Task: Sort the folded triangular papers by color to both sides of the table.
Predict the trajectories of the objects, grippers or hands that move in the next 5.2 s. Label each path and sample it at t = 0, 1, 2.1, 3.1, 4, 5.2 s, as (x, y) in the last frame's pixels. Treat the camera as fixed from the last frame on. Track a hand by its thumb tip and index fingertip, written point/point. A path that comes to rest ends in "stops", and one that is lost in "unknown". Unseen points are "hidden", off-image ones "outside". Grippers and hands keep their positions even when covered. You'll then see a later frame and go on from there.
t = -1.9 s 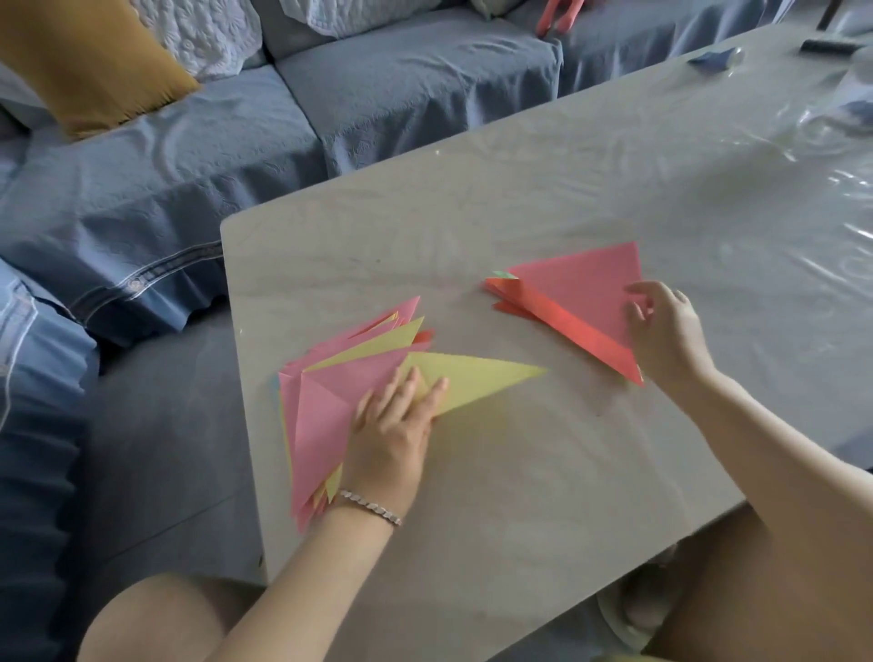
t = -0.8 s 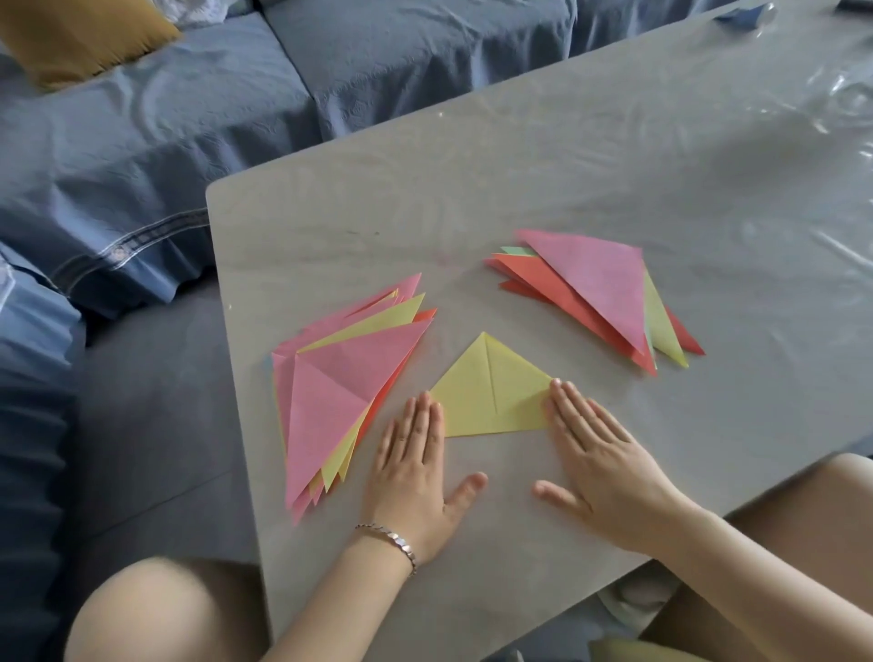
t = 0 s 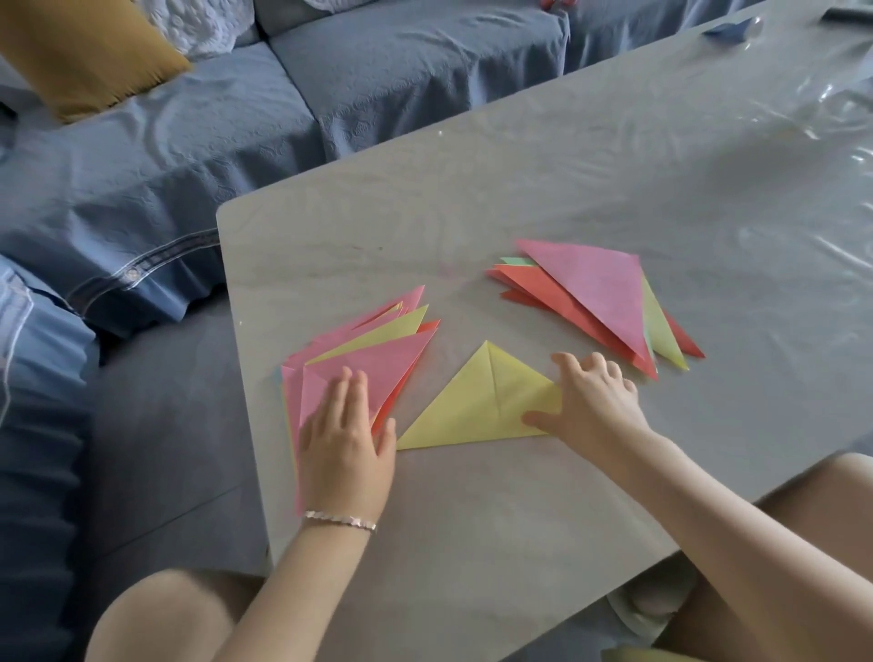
yellow folded paper triangle: (491, 403) (614, 290) (641, 282) stops
pink folded paper triangle: (352, 382) (436, 370) (475, 399) (478, 399) (595, 280) (596, 296)
yellow folded paper triangle: (385, 333) (385, 333) (385, 333) (385, 333) (425, 357) (499, 394)
left hand: (385, 419)/(357, 383) (403, 409)/(420, 380) (454, 467)/(408, 425) (401, 443)/(398, 410) (393, 418)/(415, 382) (492, 477)/(449, 398)
right hand: (520, 410)/(550, 352) (625, 327)/(664, 287) (506, 460)/(534, 413) (506, 423)/(527, 389) (630, 317)/(630, 292) (515, 461)/(544, 413)

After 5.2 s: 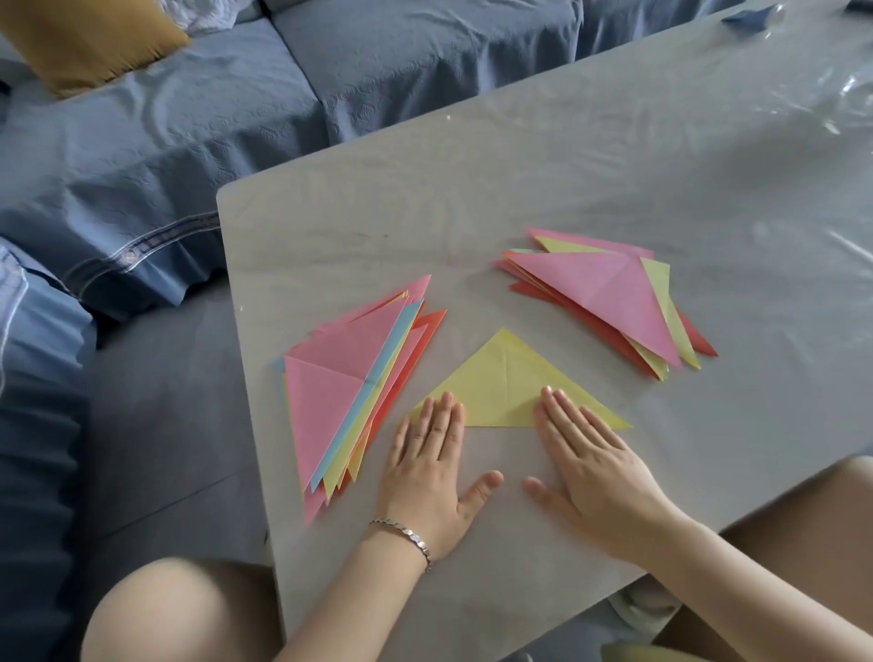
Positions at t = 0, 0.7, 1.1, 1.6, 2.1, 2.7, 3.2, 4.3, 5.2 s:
yellow folded paper triangle: (507, 389) (505, 389) (511, 382) (596, 279) (546, 273) stops
pink folded paper triangle: (331, 379) (331, 379) (331, 379) (345, 365) (490, 384) (500, 373) (501, 384) (508, 382) (612, 289)
blue folded paper triangle: (371, 386) (371, 386) (371, 386) (371, 386) (371, 386) (371, 386) (371, 386) (349, 360) (365, 376)
left hand: (500, 475)/(456, 392) (476, 445)/(438, 413) (367, 403)/(347, 372) (345, 402)/(342, 365) (452, 423)/(483, 400) (512, 451)/(470, 420) (480, 484)/(446, 400) (370, 394)/(353, 355) (362, 409)/(364, 395)
right hand: (522, 458)/(551, 409) (555, 411)/(565, 362) (522, 421)/(559, 367) (636, 320)/(647, 292) (601, 360)/(594, 327) (504, 457)/(509, 411) (579, 428)/(605, 392) (542, 394)/(558, 392) (581, 366)/(572, 342)

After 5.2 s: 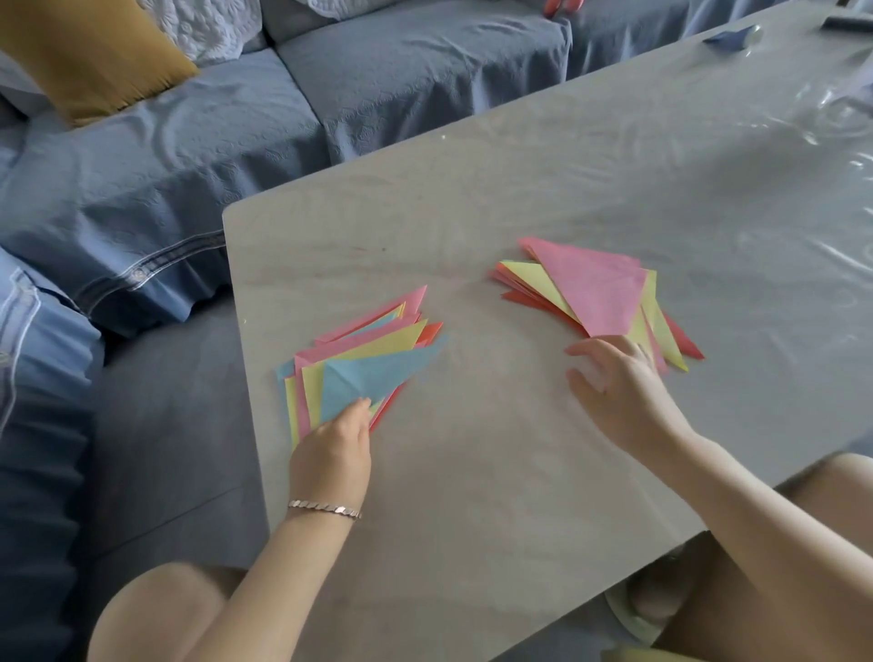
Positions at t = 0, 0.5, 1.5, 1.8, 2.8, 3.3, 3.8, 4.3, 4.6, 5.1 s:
blue folded paper triangle: (362, 381) (489, 381) (484, 384) (481, 384) (612, 257) (577, 290) stops
yellow folded paper triangle: (368, 349) (368, 349) (368, 349) (368, 349) (345, 374) (477, 375) (487, 381) stops
left hand: (360, 415)/(362, 401) (464, 422)/(480, 426) (450, 469)/(416, 396) (444, 471)/(402, 398) (356, 393)/(356, 400) (466, 408)/(484, 397) (478, 448)/(462, 421) (446, 453)/(407, 429) (453, 466)/(404, 399) (355, 412)/(331, 376)
right hand: (570, 369)/(561, 346) (564, 385)/(558, 345) (581, 417)/(595, 393) (582, 417)/(570, 400) (602, 292)/(644, 260) (533, 384)/(519, 357) (487, 453)/(505, 409) (572, 439)/(597, 402) (575, 427)/(572, 418) (517, 410)/(536, 362)

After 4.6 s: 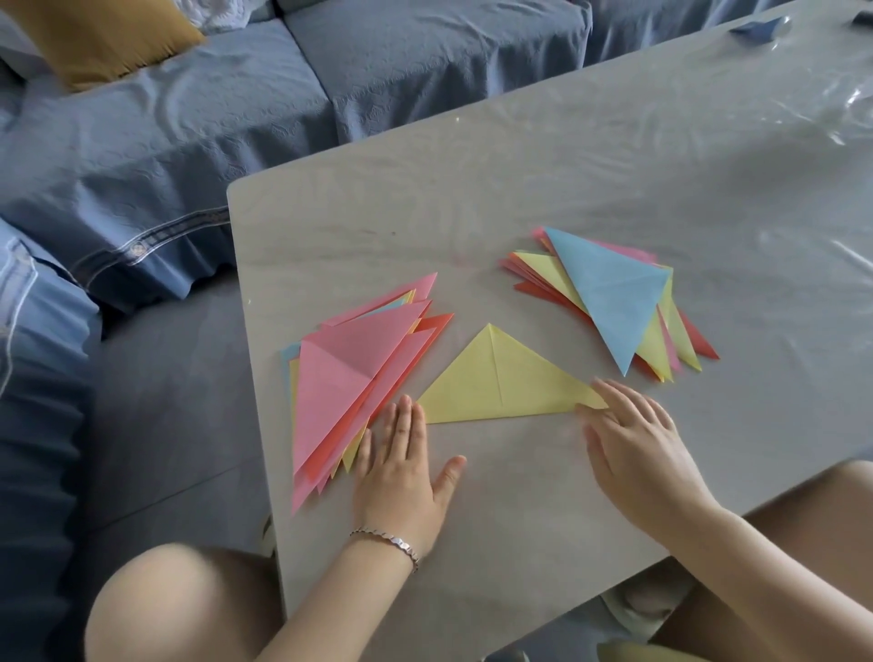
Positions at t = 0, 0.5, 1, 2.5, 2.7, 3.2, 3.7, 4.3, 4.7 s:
yellow folded paper triangle: (498, 382) (496, 379) (575, 285) (644, 296) stops
pink folded paper triangle: (341, 373) (341, 373) (350, 357) (496, 375) (498, 376) (488, 379) (517, 364) (602, 292) (602, 292)
red folded paper triangle: hidden hidden hidden (346, 360) (346, 360) (346, 360) (349, 359) (496, 371) (493, 369)
left hand: (464, 458)/(414, 388) (362, 399)/(338, 362) (346, 388)/(344, 368) (459, 450)/(421, 412) (458, 450)/(421, 419) (386, 417)/(374, 374) (344, 401)/(348, 385) (456, 419)/(477, 409) (483, 455)/(473, 416)
right hand: (586, 423)/(583, 414) (527, 404)/(548, 356) (624, 319)/(614, 303) (570, 428)/(603, 399) (579, 429)/(603, 372) (506, 396)/(536, 334) (576, 364)/(568, 378) (553, 387)/(541, 361) (494, 437)/(506, 403)

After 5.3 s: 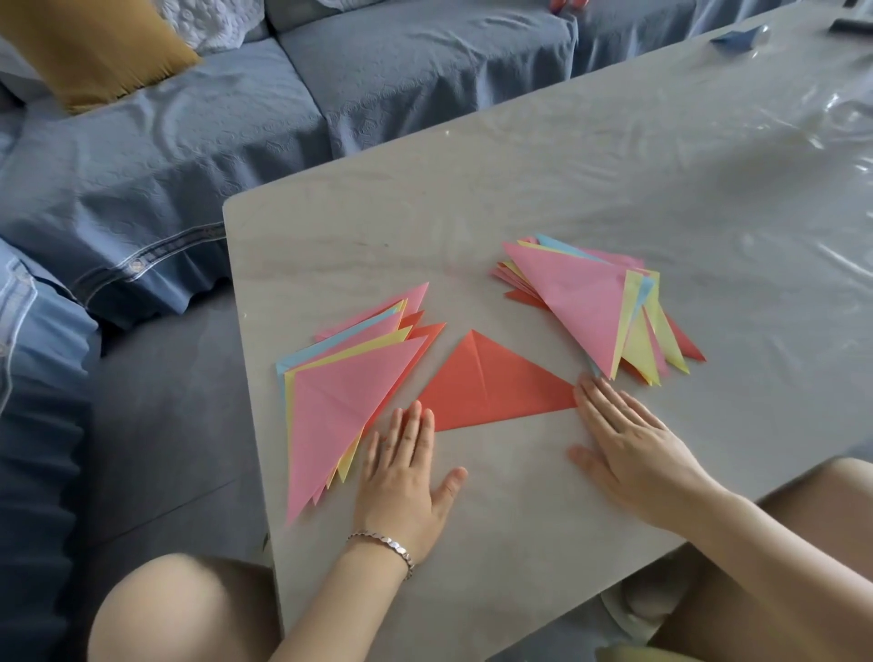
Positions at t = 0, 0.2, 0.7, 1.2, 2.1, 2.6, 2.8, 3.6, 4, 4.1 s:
red folded paper triangle: (484, 389) (480, 395) (441, 397) (490, 379) (619, 294) stops
pink folded paper triangle: (336, 404) (336, 404) (336, 404) (330, 390) (488, 376) (485, 384) (487, 389) (482, 395) (490, 388) (497, 382)
yellow folded paper triangle: (357, 349) (357, 349) (357, 349) (357, 349) (357, 349) (357, 349) (357, 349) (357, 349) (337, 378) (339, 378)
left hand: (453, 451)/(416, 428) (441, 485)/(395, 408) (371, 406)/(331, 364) (331, 420)/(336, 390) (484, 432)/(495, 417) (477, 455)/(445, 418) (459, 460)/(422, 423) (410, 448)/(399, 431) (358, 409)/(331, 375) (358, 408)/(332, 377)
right hand: (570, 424)/(594, 399) (575, 433)/(598, 404) (486, 399)/(507, 346) (551, 369)/(553, 380) (514, 425)/(510, 402) (480, 459)/(501, 418) (513, 455)/(539, 415) (511, 404)/(514, 360) (513, 418)/(550, 381) (518, 420)/(552, 387)

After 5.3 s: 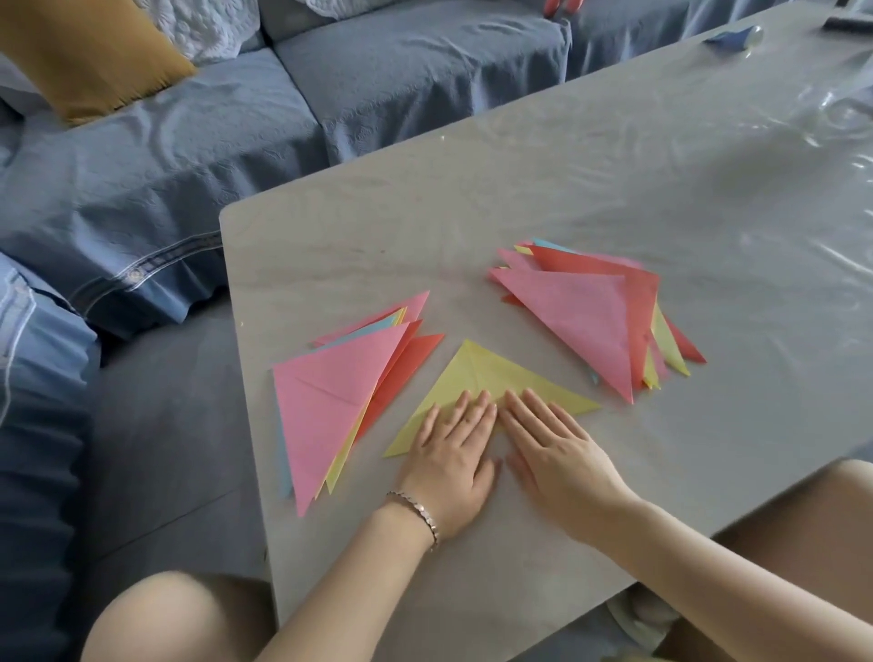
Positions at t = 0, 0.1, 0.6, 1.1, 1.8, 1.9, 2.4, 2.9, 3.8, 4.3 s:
yellow folded paper triangle: (477, 381) (478, 385) (482, 396) (484, 398) (492, 399) (496, 392) (576, 298) (586, 293) (600, 307) (600, 307)
pink folded paper triangle: (327, 396) (327, 396) (327, 396) (327, 396) (335, 385) (337, 386) (350, 363) (447, 358) (480, 393) (479, 400)
left hand: (487, 463)/(486, 426) (491, 464)/(476, 433) (453, 467)/(433, 434) (431, 470)/(415, 409) (350, 429)/(323, 395) (350, 431)/(325, 398) (334, 420)/(344, 386) (405, 408)/(433, 373) (492, 470)/(460, 433) (438, 479)/(396, 398)
right hand: (507, 429)/(511, 420) (501, 439)/(506, 421) (542, 445)/(555, 413) (584, 434)/(585, 423) (519, 427)/(556, 397) (543, 399)/(575, 412) (570, 332)/(625, 279) (578, 338)/(612, 293) (490, 475)/(494, 424) (539, 481)/(560, 425)

